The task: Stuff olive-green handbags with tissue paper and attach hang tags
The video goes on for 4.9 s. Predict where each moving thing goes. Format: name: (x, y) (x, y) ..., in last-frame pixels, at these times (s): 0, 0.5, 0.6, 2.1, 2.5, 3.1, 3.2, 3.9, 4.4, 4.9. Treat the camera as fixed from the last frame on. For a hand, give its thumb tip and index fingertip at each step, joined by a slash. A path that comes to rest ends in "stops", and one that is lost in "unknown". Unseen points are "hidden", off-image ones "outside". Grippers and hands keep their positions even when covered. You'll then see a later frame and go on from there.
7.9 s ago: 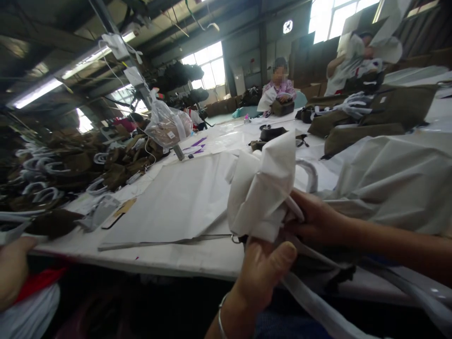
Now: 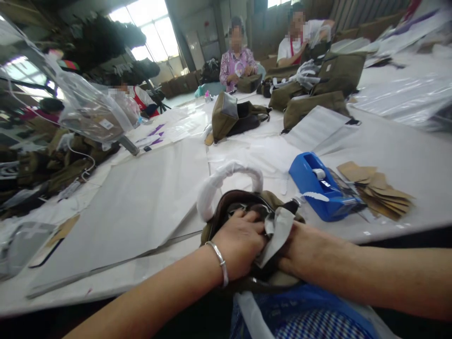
olive-green handbag with white-wrapped handles: (251, 243) (254, 242) (257, 241) (271, 209) (266, 216) (278, 221) (263, 227) (256, 248) (251, 247) (246, 241)
left hand: (258, 247)/(262, 244) (275, 238)/(285, 226) (276, 237)/(284, 227) unknown

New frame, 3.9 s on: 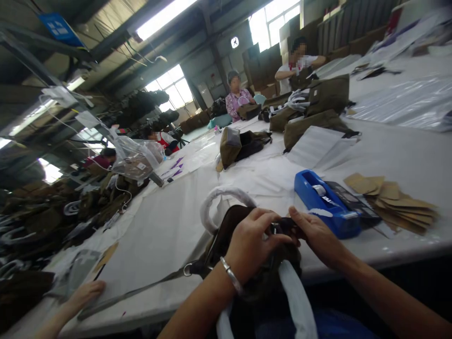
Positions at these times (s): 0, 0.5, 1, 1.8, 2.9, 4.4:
olive-green handbag with white-wrapped handles: (253, 262) (251, 262) (247, 257) (260, 232) (260, 242) (210, 235)
left hand: (290, 238)/(282, 222) (272, 226)/(279, 223) (271, 222)/(265, 232) (193, 249)/(193, 238) (226, 219)/(227, 202) (170, 226)/(171, 238)
right hand: (288, 208)/(290, 232) (276, 222)/(287, 235) (279, 214)/(292, 231) (309, 197)/(307, 205) (278, 234)/(277, 228) (292, 207)/(287, 206)

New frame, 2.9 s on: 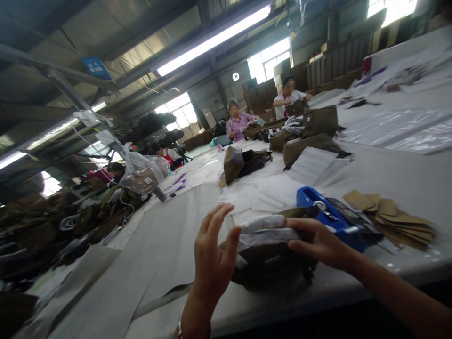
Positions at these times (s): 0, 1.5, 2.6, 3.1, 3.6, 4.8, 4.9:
olive-green handbag with white-wrapped handles: (270, 252) (222, 248) (257, 254) (261, 257) (261, 258) (262, 263) (261, 264)
white scalloped paper strip: hidden hidden (271, 235) (272, 230) (252, 228) (255, 216) (253, 217)
left hand: (239, 224)/(239, 211) (186, 233)/(185, 246) (258, 219)/(251, 216) (260, 220)/(254, 213) (245, 212)/(247, 208) (252, 218)/(257, 209) (244, 216)/(251, 209)
right hand: (286, 243)/(285, 239) (297, 223)/(292, 222) (297, 245)/(285, 237) (282, 237)/(283, 254) (260, 231)/(259, 235) (253, 213)/(252, 215) (253, 214)/(251, 217)

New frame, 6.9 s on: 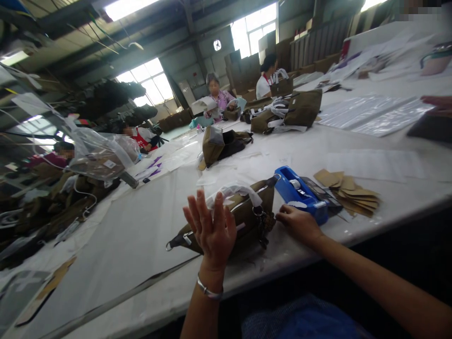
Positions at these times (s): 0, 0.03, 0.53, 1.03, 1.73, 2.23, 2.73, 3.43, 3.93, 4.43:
olive-green handbag with white-wrapped handles: (237, 226) (237, 226) (237, 226) (225, 233) (221, 227) (222, 228) (219, 231) (220, 226) (225, 226) (225, 225)
left hand: (224, 209)/(219, 193) (225, 211)/(219, 196) (243, 240)/(252, 228) (264, 233)/(270, 226) (257, 222)/(263, 214) (255, 222)/(262, 216) (253, 223)/(260, 216) (252, 213)/(249, 204) (256, 218)/(253, 215) (258, 220)/(255, 216)
right hand: (281, 218)/(277, 221) (281, 218)/(276, 220) (281, 220)/(276, 219) (281, 220)/(277, 218) (264, 199)/(266, 196) unknown

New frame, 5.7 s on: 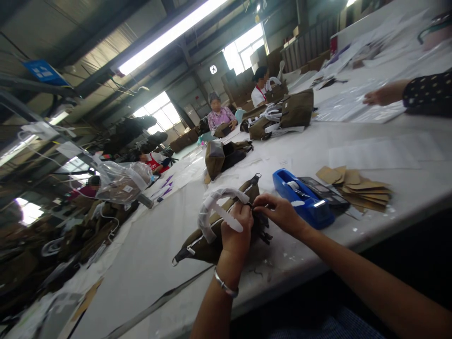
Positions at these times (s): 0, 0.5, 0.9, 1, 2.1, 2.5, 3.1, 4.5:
left hand: (247, 213)/(250, 214) (244, 213)/(245, 211) (254, 218)/(248, 214) (254, 218)/(250, 215) (256, 222)/(250, 219) (249, 219)/(250, 217) (248, 216)/(250, 209) (251, 213)/(251, 211)
right hand: (256, 208)/(255, 205) (256, 210)/(255, 208) (257, 213)/(256, 212) (258, 213)/(256, 212) (261, 216)/(258, 219) (259, 214)/(255, 217) (255, 209)/(251, 210) (275, 210)/(273, 205)

